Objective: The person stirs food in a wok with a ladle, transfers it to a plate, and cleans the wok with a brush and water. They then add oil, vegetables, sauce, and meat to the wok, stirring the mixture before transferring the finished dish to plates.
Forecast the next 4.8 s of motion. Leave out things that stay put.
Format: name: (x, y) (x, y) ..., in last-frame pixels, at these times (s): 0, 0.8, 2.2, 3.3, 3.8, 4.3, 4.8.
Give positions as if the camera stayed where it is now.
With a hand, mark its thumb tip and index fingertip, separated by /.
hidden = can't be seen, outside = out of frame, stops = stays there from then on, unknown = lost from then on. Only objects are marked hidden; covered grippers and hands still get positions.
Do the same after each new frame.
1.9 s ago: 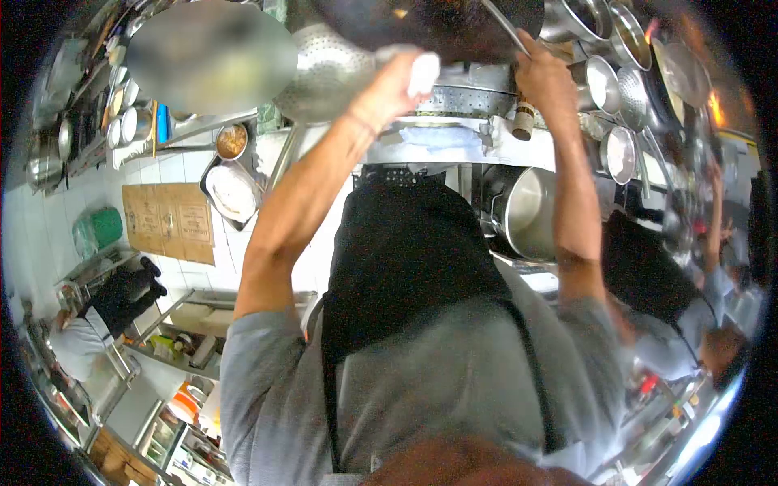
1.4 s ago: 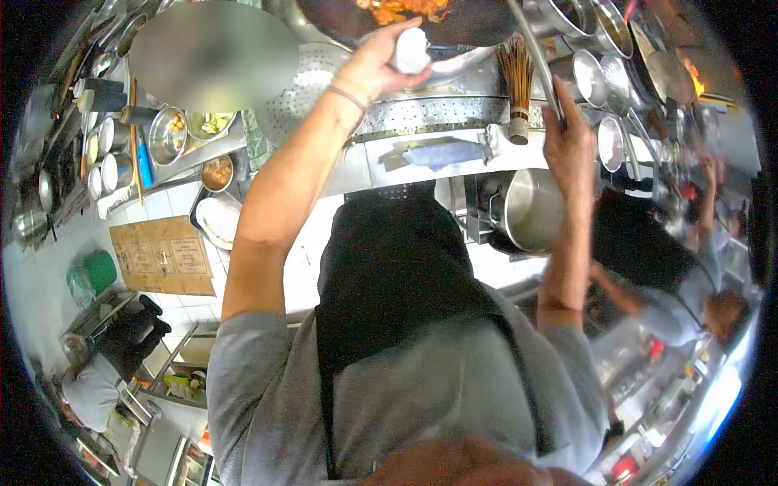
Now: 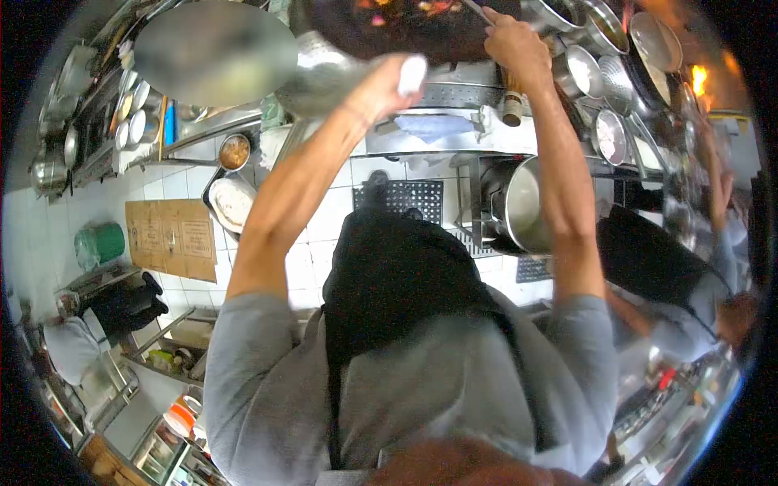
large black wok: (399, 19) (398, 5) outside (387, 7) (394, 10) (406, 28) (556, 251)
long metal ladle with wooden handle: (474, 7) (496, 41) outside (493, 12) (443, 19) (470, 69) (561, 353)
small white cloth: (412, 75) (411, 36) (389, 80) (339, 107) (351, 115) (339, 126) (434, 254)
orange stir-fried meat and vegetables: (407, 6) (384, 2) outside (374, 15) outside (400, 13) (572, 273)
left hand: (408, 49)/(414, 54) (410, 22)/(421, 29) (391, 55)/(394, 65) (351, 92)/(350, 96) (363, 103)/(366, 107) (347, 131)/(355, 127) (446, 258)/(442, 260)
right hand: (497, 33)/(491, 13) (547, 91)/(528, 56) (515, 42)/(515, 22) (523, 31)/(525, 45) (467, 33)/(468, 42) (487, 111)/(476, 103) (533, 382)/(543, 358)

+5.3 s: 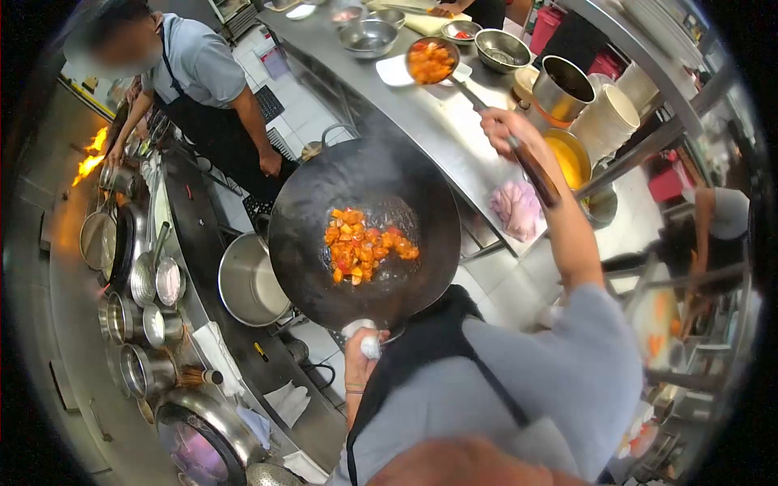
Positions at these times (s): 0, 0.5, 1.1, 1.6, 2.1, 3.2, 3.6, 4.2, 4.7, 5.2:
large black wok: (365, 236) (337, 200) (355, 194) (378, 202) (368, 221) (361, 278) (360, 268) (363, 201) (358, 206) (350, 205)
long metal ladle with wooden handle: (477, 103) (472, 92) (499, 146) (506, 136) (498, 179) (413, 288) (420, 283) (435, 91) (437, 85) (443, 82)
small white cloth: (367, 341) (337, 300) (353, 290) (392, 296) (373, 265) (372, 354) (373, 351) (381, 290) (385, 284) (377, 280)
orange stir-fried meat and vegetables: (365, 245) (334, 206) (352, 200) (376, 208) (368, 217) (355, 281) (354, 262) (362, 197) (357, 203) (349, 203)
left hand: (370, 330)/(374, 332) (342, 288)/(346, 290) (357, 279)/(358, 282) (390, 283)/(395, 285) (366, 258)/(374, 261) (372, 341)/(372, 342) (371, 336)/(374, 337) (381, 277)/(382, 279) (382, 273)/(385, 275) (373, 267)/(375, 266)
right hand: (480, 115)/(494, 124) (473, 99)/(479, 102) (502, 173)/(504, 157) (519, 171)/(517, 145) (500, 210)/(502, 184) (433, 293)/(425, 293) (438, 287)/(431, 287) (441, 104)/(442, 106) (445, 98)/(443, 87) (446, 94)/(445, 80)

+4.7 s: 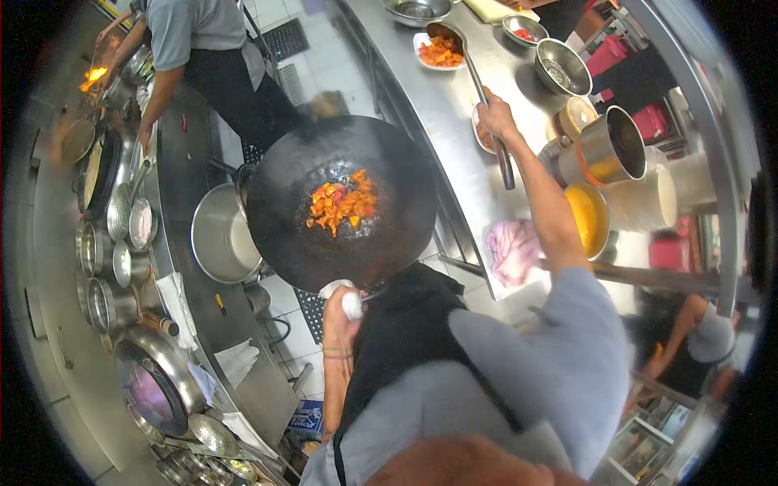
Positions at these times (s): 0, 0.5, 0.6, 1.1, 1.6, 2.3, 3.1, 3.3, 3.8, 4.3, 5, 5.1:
large black wok: (342, 207) (333, 202) (328, 207) (317, 227) (326, 251) (355, 215) (342, 228) (328, 234) (318, 267) (326, 271) (377, 192) (380, 191)
long metal ladle with wooden handle: (478, 85) (486, 87) (474, 95) (394, 264) (370, 309) (478, 139) (481, 82) (463, 123) (383, 246) (361, 320) (532, 207) (542, 197)
small white cloth: (348, 300) (341, 292) (342, 292) (335, 294) (332, 318) (344, 311) (346, 316) (343, 319) (306, 330) (335, 331) (352, 296) (355, 293)
orange stir-fried meat and vegetables: (342, 203) (336, 196) (333, 199) (326, 230) (313, 270) (349, 206) (334, 220) (325, 223) (321, 248) (306, 288) (484, 113) (505, 113)
left hand: (348, 288)/(351, 291) (341, 277)/(343, 276) (338, 277)/(340, 278) (329, 279)/(331, 283) (329, 304)/(329, 305) (346, 297)/(347, 300) (345, 301)/(346, 304) (333, 302)/(338, 304) (307, 315)/(309, 319) (332, 319)/(334, 321) (356, 282)/(357, 285) (360, 280)/(360, 282)
right hand: (482, 104)/(484, 89) (485, 103)/(489, 85) (478, 127)/(480, 109) (407, 280)/(402, 274) (393, 317)/(391, 317) (481, 166)/(479, 166) (482, 98)/(487, 77) (465, 154)/(466, 133) (395, 261)/(387, 240) (378, 328)/(378, 327) (537, 249)/(531, 223) (540, 233)/(542, 210)

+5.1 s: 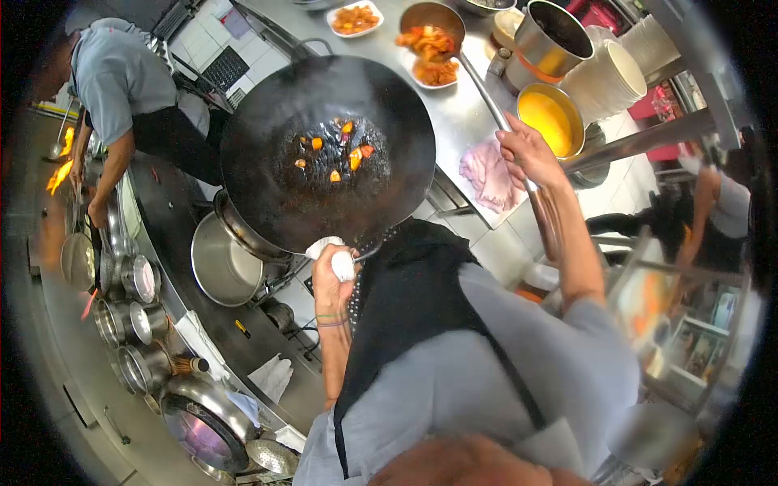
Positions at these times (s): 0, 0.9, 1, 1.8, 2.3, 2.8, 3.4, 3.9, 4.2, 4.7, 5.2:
large black wok: (328, 156) (325, 185) (324, 191) (311, 219) (316, 229) (343, 222) (327, 209) (321, 207) (311, 213) (306, 227) (321, 221)
long metal ladle with wooden handle: (489, 101) (480, 90) (478, 92) (387, 178) (397, 254) (417, 181) (481, 99) (478, 101) (398, 174) (388, 218) (342, 262)
small white cloth: (339, 261) (345, 281) (345, 283) (332, 302) (348, 292) (341, 305) (338, 292) (333, 289) (334, 287) (333, 293) (355, 279)
orange stir-fried meat and vegetables: (428, 43) (433, 64) stops
left hand: (339, 247)/(340, 249) (342, 265)/(345, 267) (342, 268)/(344, 270) (329, 287)/(330, 287) (341, 279)/(342, 281) (342, 290)/(342, 295) (334, 277)/(338, 283) (330, 273)/(331, 277) (325, 272)/(328, 274) (327, 280)/(327, 282) (346, 269)/(348, 271)
right hand: (499, 135)/(496, 116) (494, 130)/(496, 102) (493, 130)/(495, 103) (410, 195)/(398, 171) (418, 267)/(407, 257) (448, 221)/(433, 201) (492, 140)/(495, 112) (489, 139)/(495, 113) (424, 197)/(419, 175) (411, 230)/(394, 211) (365, 267)/(365, 266)

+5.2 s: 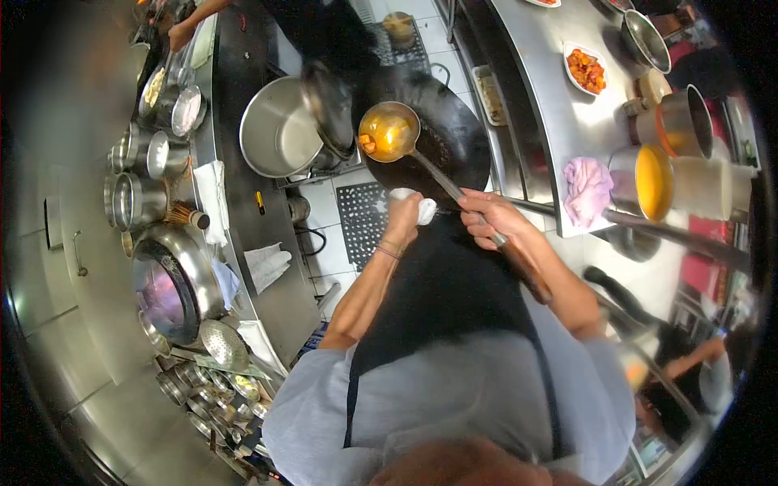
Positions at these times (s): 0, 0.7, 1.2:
large black wok: (422, 136) (406, 163) (311, 208)
long metal ladle with wooden handle: (445, 182) (576, 24) (570, 20)
small white cloth: (423, 208) (398, 251) (327, 316)
left hand: (419, 194)/(421, 197) (396, 238)/(399, 241) (328, 304)/(325, 301)
right hand: (465, 199)/(465, 199) (581, 43)/(584, 24) (562, 36)/(564, 24)

